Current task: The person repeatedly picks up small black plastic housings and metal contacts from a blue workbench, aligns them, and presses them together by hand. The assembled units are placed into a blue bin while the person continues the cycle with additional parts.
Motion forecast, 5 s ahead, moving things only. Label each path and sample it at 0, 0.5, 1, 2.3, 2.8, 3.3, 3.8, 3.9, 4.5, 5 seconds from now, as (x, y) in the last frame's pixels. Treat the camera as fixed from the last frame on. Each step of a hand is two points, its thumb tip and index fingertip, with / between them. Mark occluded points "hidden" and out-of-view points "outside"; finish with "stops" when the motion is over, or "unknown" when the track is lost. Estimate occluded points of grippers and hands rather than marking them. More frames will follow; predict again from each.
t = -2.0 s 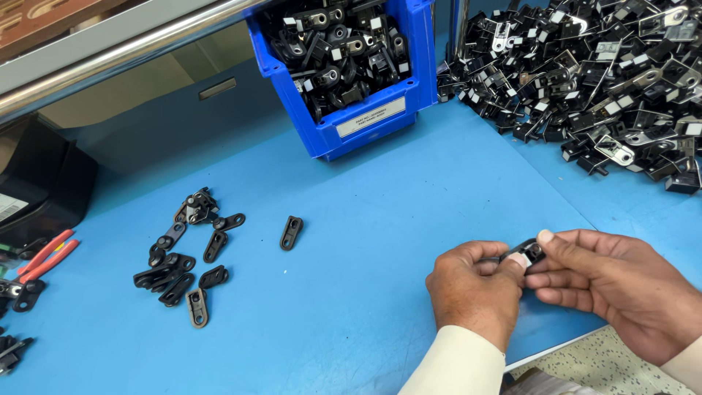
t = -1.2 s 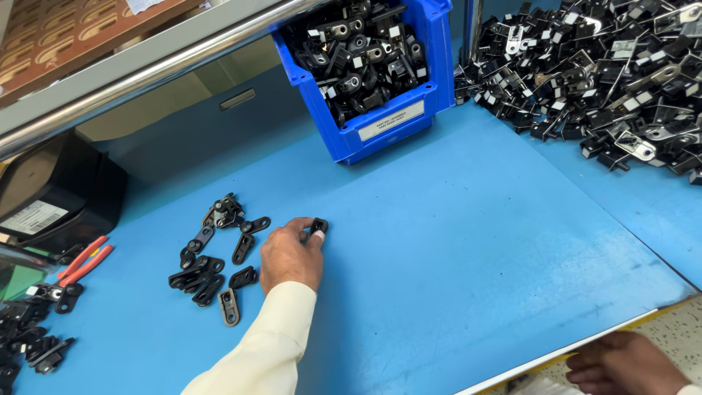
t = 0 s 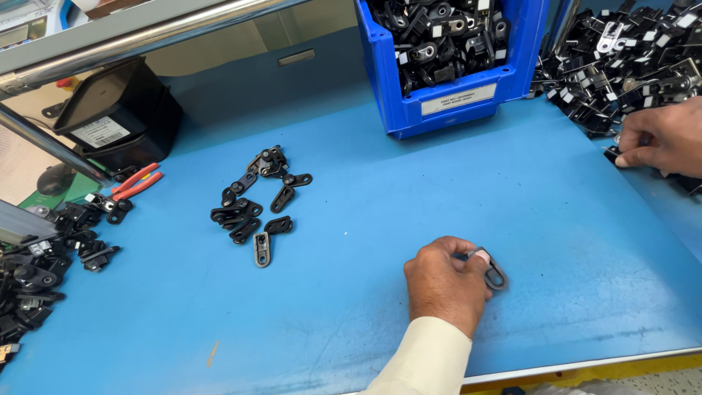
black oval plastic housing: (490, 270) (506, 275) (512, 271) hidden hidden hidden (529, 261) (540, 265) (531, 273) (531, 260)
metal contact with black and white block: (618, 155) (616, 155) (559, 230) (540, 269) (539, 264) (539, 263) (538, 262) (540, 263) (531, 275) (533, 258)
left hand: (482, 255)/(476, 254) (493, 263)/(487, 265) (492, 258)/(488, 267) (532, 275)/(520, 268) (537, 269)/(527, 267) (539, 284)/(522, 252) (542, 274)/(522, 245) (552, 276)/(531, 244) (531, 285)/(518, 246) (537, 275)/(524, 245)
right hand: (601, 168)/(616, 152) (600, 173)/(617, 153) (554, 243)/(558, 220) (545, 283)/(540, 257) (550, 263)/(542, 266) (552, 255)/(543, 259) (554, 263)/(546, 280) (553, 267)/(549, 287) (548, 284)/(549, 275) (558, 284)/(544, 289)

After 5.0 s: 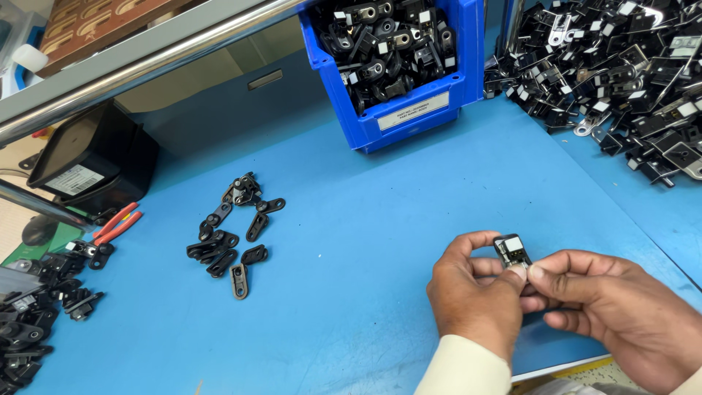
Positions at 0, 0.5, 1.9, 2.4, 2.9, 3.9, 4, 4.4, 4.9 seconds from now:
black oval plastic housing: (511, 256) (514, 271) (530, 282) (547, 284) (540, 273) (538, 280) (538, 282) (516, 262) (527, 275)
metal contact with black and white block: (514, 252) (526, 268) (537, 279) (552, 283) (539, 270) (549, 285) (549, 286) (526, 259) (527, 270)
left hand: (516, 270)/(501, 241) (504, 285)/(510, 259) (514, 282)/(526, 268) (530, 283)/(541, 268) (529, 274)/(528, 263) (506, 286)/(519, 261) (504, 288)/(519, 266) (502, 271)/(507, 253) (521, 258)/(513, 250)
right hand: (543, 275)/(530, 281) (568, 256)/(559, 258) (580, 252)/(561, 268) (568, 260)/(552, 271) (562, 258)/(542, 274) (569, 272)/(559, 268) (570, 282)/(552, 271) (560, 273)/(552, 259) (551, 259)/(537, 258)

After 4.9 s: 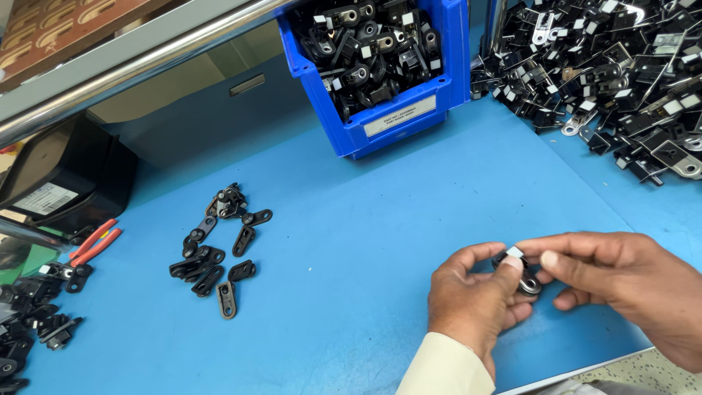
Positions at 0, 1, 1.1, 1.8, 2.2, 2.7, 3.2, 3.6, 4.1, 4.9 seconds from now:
black oval plastic housing: (520, 274) (534, 263) (534, 263) (531, 261) (524, 274) (527, 271) (526, 268) (531, 265) (525, 270) outside
metal contact with black and white block: (520, 269) (536, 262) (537, 262) (537, 260) (531, 272) (534, 269) (532, 264) (538, 262) (527, 267) outside
left hand: (513, 259)/(505, 250) (516, 250)/(505, 252) (518, 256)/(510, 254) (527, 264)/(513, 252) (528, 281)/(515, 268) (532, 277)/(522, 277) (526, 271)/(512, 270) (544, 271)/(514, 259) (529, 282)/(522, 268) (498, 362)/(498, 352)
right hand: (543, 256)/(529, 256) (557, 280)/(551, 282) (557, 272)/(552, 283) (569, 270)/(557, 272) (556, 271)/(552, 286) (553, 259)/(549, 262) (567, 255)/(558, 266) (561, 245)/(544, 254) (544, 249)/(534, 256) (591, 367)/(586, 361)

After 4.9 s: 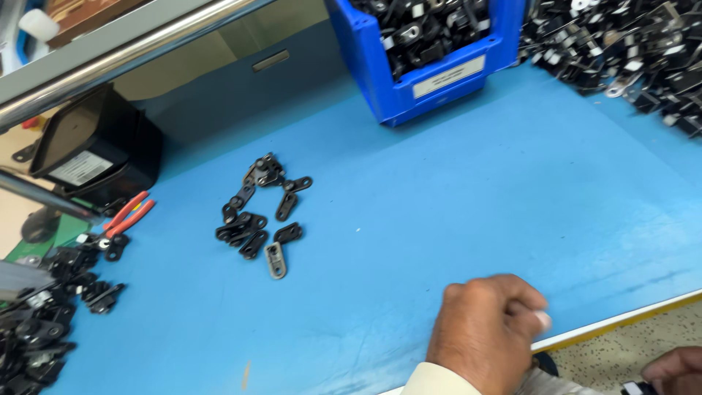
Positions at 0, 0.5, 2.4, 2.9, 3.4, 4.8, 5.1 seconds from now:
black oval plastic housing: (288, 233) (289, 234) (453, 242) (453, 242) (453, 242) (473, 250) (496, 251)
metal contact with black and white block: hidden hidden (556, 147) (556, 150) (565, 161) (579, 197) (587, 204)
left hand: (541, 319)/(540, 310) (294, 235)/(283, 212) unknown
right hand: (612, 337)/(605, 332) (582, 338)/(578, 342) (542, 160)/(546, 139) (553, 162)/(546, 138) (558, 174)/(558, 151) (571, 207)/(572, 191) (576, 222)/(582, 199)

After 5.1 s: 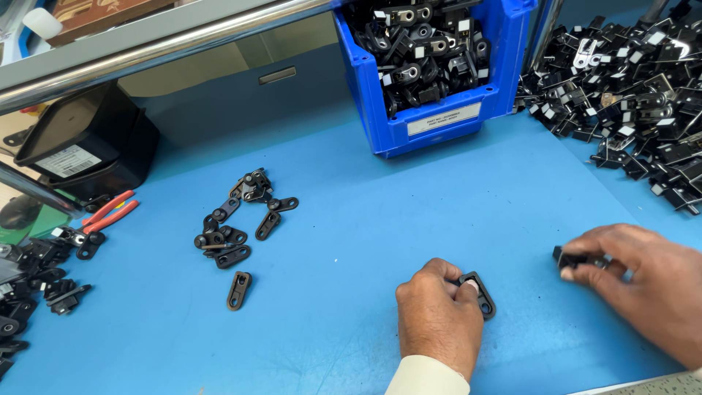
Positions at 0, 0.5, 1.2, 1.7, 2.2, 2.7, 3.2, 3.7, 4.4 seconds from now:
black oval plastic housing: (478, 296) (481, 295) (499, 294) (526, 299) (527, 306) (516, 278) (509, 278) (506, 277) (503, 276)
metal contact with black and white block: (575, 259) (570, 273) (569, 265) (536, 280) (527, 291) (526, 273) (520, 276) (516, 275) (511, 273)
left hand: (466, 287)/(461, 282) (467, 290)/(461, 281) (481, 282)/(481, 288) (500, 280)/(505, 291) (506, 282)/(508, 289) (511, 281)/(510, 263) (490, 277)/(480, 260) (508, 275)/(477, 241) (505, 304)/(494, 275)
right hand: (562, 276)/(570, 253) (574, 288)/(564, 259) (567, 277)/(569, 258) (544, 294)/(542, 274) (528, 301)/(522, 275) (538, 275)/(531, 262) (524, 270)/(518, 260) (522, 265)/(523, 260) (512, 253)/(511, 255)

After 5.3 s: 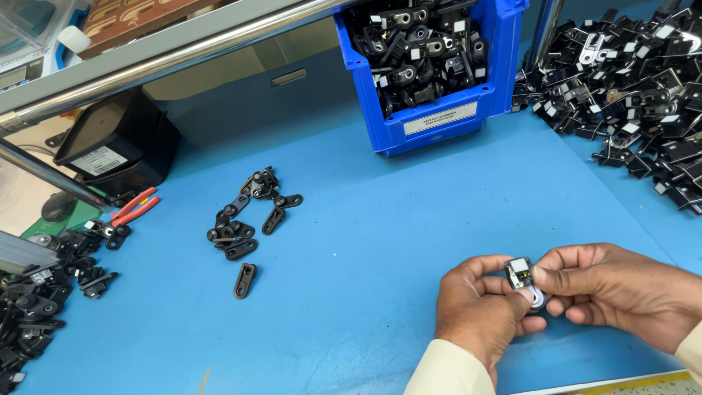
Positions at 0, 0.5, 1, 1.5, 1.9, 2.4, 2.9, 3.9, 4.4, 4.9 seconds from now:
black oval plastic housing: (525, 285) (509, 280) (509, 274) (511, 259) (524, 260) (517, 258) (518, 266) (506, 255) (481, 258) (532, 267)
metal contact with black and white block: (524, 280) (511, 278) (508, 269) (507, 257) (530, 260) (523, 256) (520, 266) (508, 253) (478, 261) (531, 265)
left hand: (531, 292)/(514, 266) (501, 295)/(509, 269) (517, 285)/(503, 254) (520, 259)/(488, 248) (535, 260)/(516, 247) (520, 265)/(502, 251) (506, 267)/(507, 266) (497, 250)/(497, 254) (498, 265)/(473, 248) (522, 282)/(486, 233)
right hand: (537, 272)/(534, 286) (536, 285)/(531, 277) (534, 285)/(532, 296) (543, 282)/(533, 269) (551, 251)/(544, 260) (549, 259)/(538, 254) (541, 261)/(543, 250) (554, 260)/(548, 260) (536, 285)/(526, 288) (560, 262)/(546, 266)

